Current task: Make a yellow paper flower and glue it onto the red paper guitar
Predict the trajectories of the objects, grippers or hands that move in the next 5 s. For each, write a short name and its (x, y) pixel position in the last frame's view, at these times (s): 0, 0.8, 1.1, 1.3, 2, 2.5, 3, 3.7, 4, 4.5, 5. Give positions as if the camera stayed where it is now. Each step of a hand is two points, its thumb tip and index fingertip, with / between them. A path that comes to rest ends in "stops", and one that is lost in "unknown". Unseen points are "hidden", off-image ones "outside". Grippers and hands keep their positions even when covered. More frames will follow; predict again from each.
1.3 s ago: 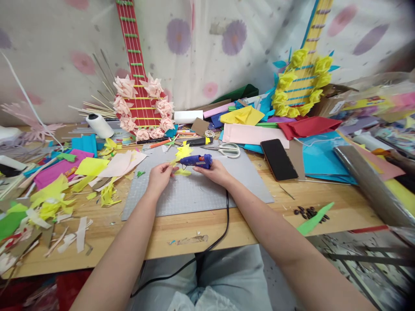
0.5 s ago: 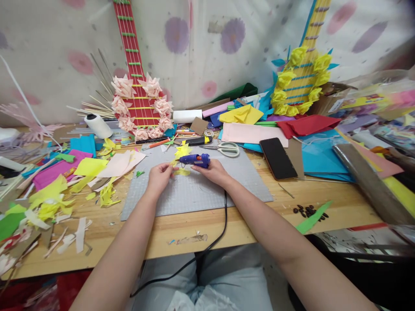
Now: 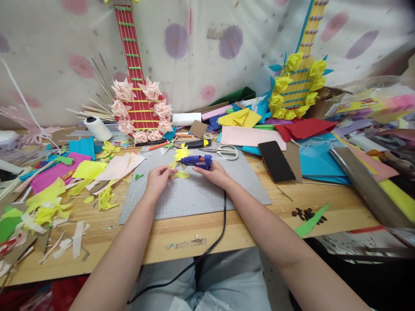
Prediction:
blue hot glue gun: (199, 161) (195, 163) (202, 158) (217, 150) (224, 146) stops
yellow paper petal: (172, 166) (173, 167) (173, 165) (168, 162) (169, 159) (173, 154) (176, 154) hidden hidden hidden hidden
left hand: (173, 168)/(176, 169) (173, 168)/(177, 169) (173, 167)/(174, 167) (170, 165)/(165, 164) (170, 154)/(163, 155) (171, 157)/(171, 157) (173, 154)/(174, 155) (171, 160)/(175, 154) (176, 152)/(172, 148) (181, 155)/(175, 149) (182, 155)/(177, 151)
right hand: (194, 168)/(193, 165) (190, 171)/(190, 167) (197, 164)/(197, 163) (208, 154)/(211, 161) (217, 147)/(217, 155) stops

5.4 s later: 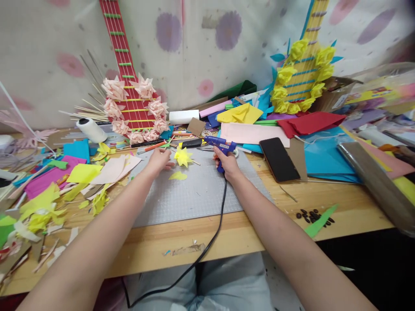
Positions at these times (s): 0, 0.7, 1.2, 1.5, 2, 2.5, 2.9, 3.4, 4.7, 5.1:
blue hot glue gun: (222, 145) (217, 150) (215, 151) (213, 150) (203, 157) (194, 165) (193, 165) (193, 165) (196, 162) (192, 166)
yellow paper petal: (175, 176) (175, 176) (175, 176) (169, 171) (164, 166) (167, 168) stops
left hand: (173, 153)/(168, 151) (175, 177)/(172, 177) (173, 176)/(171, 175) (168, 171)/(168, 172) (167, 168)/(159, 164) (169, 170)/(164, 167) (170, 170)/(164, 166) (170, 171)/(165, 167) (171, 170)/(160, 163) (169, 170)/(159, 163)
right hand: (214, 147)/(215, 155) (209, 153)/(210, 160) (206, 154)/(209, 162) (206, 155)/(208, 162) (195, 165)/(198, 165) (190, 173)/(191, 171) (190, 173)/(192, 172) (189, 173)/(191, 172) (190, 171)/(191, 169) (187, 175)/(188, 172)

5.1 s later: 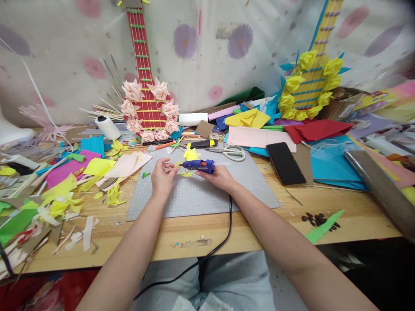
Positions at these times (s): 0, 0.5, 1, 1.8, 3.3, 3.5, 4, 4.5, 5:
blue hot glue gun: (201, 165) (201, 165) (211, 157) (231, 146) stops
yellow paper petal: (180, 165) (179, 166) (179, 165) (176, 164) (186, 153) (188, 153) hidden hidden hidden
left hand: (179, 167)/(170, 160) (180, 167)/(171, 160) (180, 167)/(169, 162) (181, 170)/(175, 164) (190, 154)/(183, 151) (190, 154)/(183, 151) (189, 157)/(183, 155) (188, 158)/(181, 157) (186, 152)/(180, 155)
right hand: (197, 173)/(196, 170) (197, 172)/(198, 170) (205, 163)/(206, 164) (224, 148)/(223, 157) stops

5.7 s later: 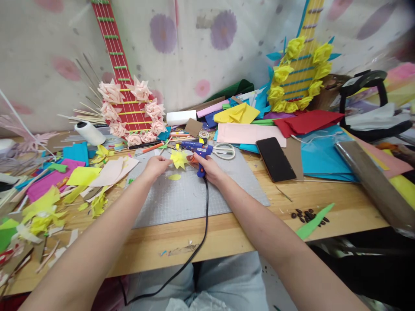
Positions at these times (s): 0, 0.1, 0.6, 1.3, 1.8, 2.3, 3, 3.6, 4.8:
blue hot glue gun: (200, 149) (200, 150) (209, 148) (212, 147) (226, 144) (213, 149) (206, 153) (196, 164) (193, 166)
yellow paper petal: (174, 177) (174, 177) (174, 177) (174, 177) (174, 177) (176, 180) (172, 179) (163, 172) (165, 171)
left hand: (174, 162)/(168, 164) (174, 162)/(168, 165) (178, 158)/(168, 152) (179, 157)/(171, 153) (175, 175)/(171, 172) (176, 179)/(174, 177) (172, 178)/(171, 179) (168, 171)/(162, 167) (166, 171)/(161, 168)
right hand: (193, 153)/(192, 156) (194, 153)/(192, 156) (202, 150)/(201, 152) (205, 150)/(204, 154) (217, 146)/(219, 148) (205, 154)/(208, 157) (198, 160)/(202, 162) (189, 173)/(192, 170) (188, 175)/(189, 172)

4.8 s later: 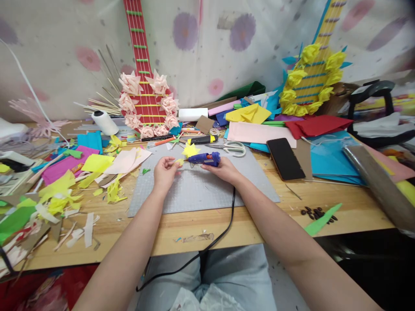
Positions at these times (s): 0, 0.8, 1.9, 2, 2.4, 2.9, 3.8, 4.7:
blue hot glue gun: (207, 159) (206, 159) (204, 160) (204, 159) (207, 157) (233, 141) stops
yellow paper petal: (180, 162) (180, 162) (180, 161) (180, 161) (180, 161) (180, 159) (182, 139) (188, 145)
left hand: (180, 162)/(175, 159) (180, 161)/(173, 159) (181, 161)/(173, 159) (181, 161)/(173, 159) (181, 161)/(172, 161) (183, 165)/(177, 161) (183, 143)/(178, 142) (186, 149)/(182, 140)
right hand: (202, 167)/(202, 165) (202, 168)/(201, 166) (199, 167)/(199, 165) (200, 167)/(199, 164) (203, 165)/(203, 163) (227, 144)/(226, 153) (229, 141)/(226, 150) (230, 140)/(227, 149)

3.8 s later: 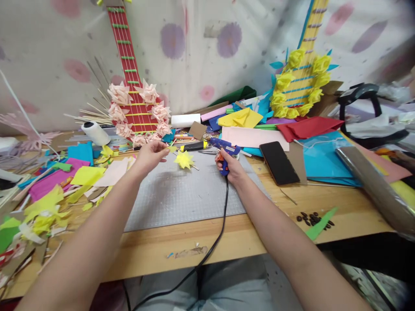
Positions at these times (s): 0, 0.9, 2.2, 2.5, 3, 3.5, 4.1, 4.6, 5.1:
yellow paper petal: (172, 149) (180, 153) hidden hidden hidden hidden hidden hidden hidden
left hand: (173, 152)/(169, 151) (179, 157)/(174, 148) (184, 157)/(182, 153) (186, 160)/(180, 155) (187, 157)/(184, 155) (188, 161)/(181, 153) (191, 156)/(182, 154) (189, 150)/(184, 152) (165, 145)/(164, 147)

